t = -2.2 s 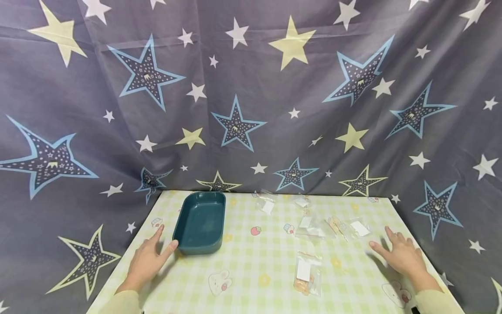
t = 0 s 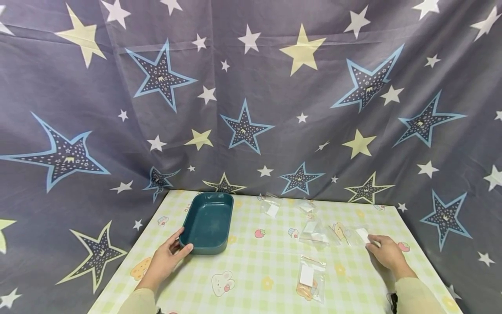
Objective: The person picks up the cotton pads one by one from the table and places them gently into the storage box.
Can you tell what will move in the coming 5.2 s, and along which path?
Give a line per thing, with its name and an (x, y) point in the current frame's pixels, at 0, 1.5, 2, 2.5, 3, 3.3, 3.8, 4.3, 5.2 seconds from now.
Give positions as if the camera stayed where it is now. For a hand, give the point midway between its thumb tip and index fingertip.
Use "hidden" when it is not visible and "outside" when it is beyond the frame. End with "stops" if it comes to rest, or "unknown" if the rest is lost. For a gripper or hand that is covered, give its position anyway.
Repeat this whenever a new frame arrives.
small clear bag with white cotton pad: (361, 234) (362, 229) (359, 221) (354, 215) (349, 212) (344, 210) (334, 207) (328, 207) (316, 206)
right hand: (360, 238) (368, 230) (365, 224) (358, 220) (353, 217) (348, 214) (340, 211) (334, 210) (323, 209)

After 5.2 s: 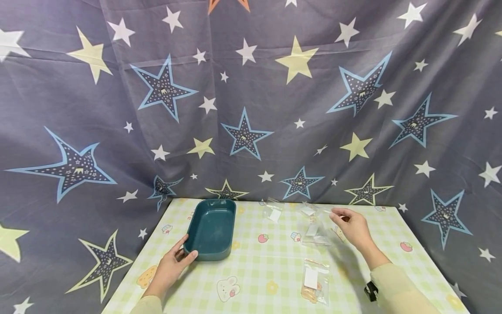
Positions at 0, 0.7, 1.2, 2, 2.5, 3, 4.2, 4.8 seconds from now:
small clear bag with white cotton pad: (317, 208) (311, 210) (305, 211) (299, 211) (293, 212) (286, 212) (267, 215) (255, 218)
right hand: (324, 210) (316, 211) (311, 212) (305, 212) (300, 213) (294, 214) (274, 216) (262, 218)

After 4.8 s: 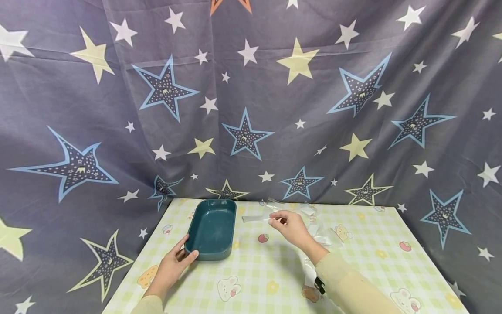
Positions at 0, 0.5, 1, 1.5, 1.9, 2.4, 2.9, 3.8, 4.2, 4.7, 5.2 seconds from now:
small clear bag with white cotton pad: (256, 218) (243, 226) (234, 233) (228, 239) (223, 241) (219, 239) (215, 231) (220, 239) stops
right hand: (263, 218) (250, 223) (241, 230) (235, 235) (229, 238) (224, 238) (219, 241) (217, 243) (221, 242) (230, 239) (237, 237)

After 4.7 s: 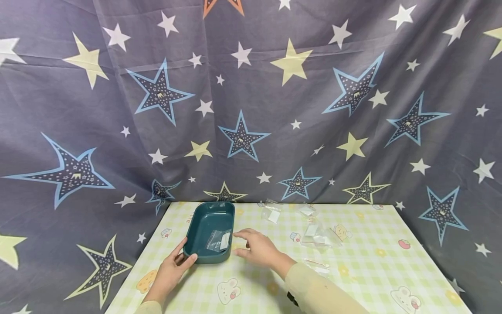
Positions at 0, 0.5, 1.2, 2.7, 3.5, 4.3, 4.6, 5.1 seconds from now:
small clear bag with white cotton pad: (318, 268) (318, 268) (318, 268) (318, 268) (318, 268) (318, 268) (317, 280) (318, 280)
right hand: (228, 241) (236, 239) (249, 235) (290, 235) (307, 254) (307, 270) stops

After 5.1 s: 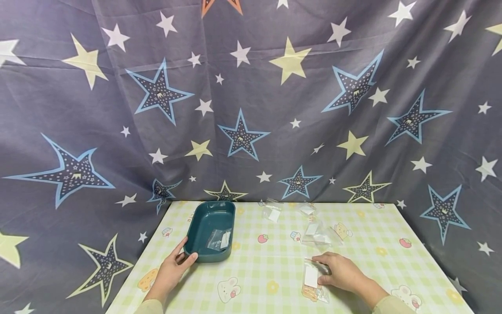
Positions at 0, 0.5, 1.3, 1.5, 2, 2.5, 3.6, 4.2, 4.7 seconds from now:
small clear bag with white cotton pad: (315, 279) (314, 280) (314, 280) (314, 280) (314, 280) (310, 277) (311, 257) (312, 236) (309, 224)
right hand: (307, 269) (307, 268) (306, 268) (306, 268) (306, 270) (305, 264) (308, 245) (313, 226) (312, 215)

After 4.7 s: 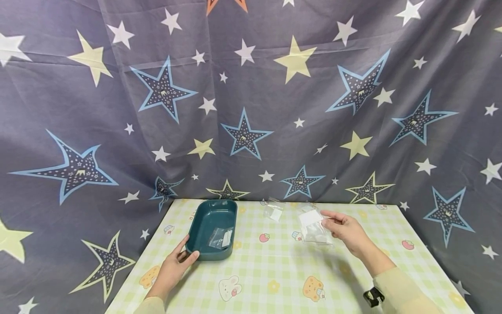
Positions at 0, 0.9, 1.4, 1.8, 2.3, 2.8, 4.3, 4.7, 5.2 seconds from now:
small clear bag with white cotton pad: (311, 224) (301, 214) (294, 212) (288, 210) (279, 208) (271, 205) (238, 216) (229, 218) (224, 221)
right hand: (314, 215) (304, 206) (299, 205) (293, 203) (283, 200) (275, 198) (242, 209) (234, 212) (229, 216)

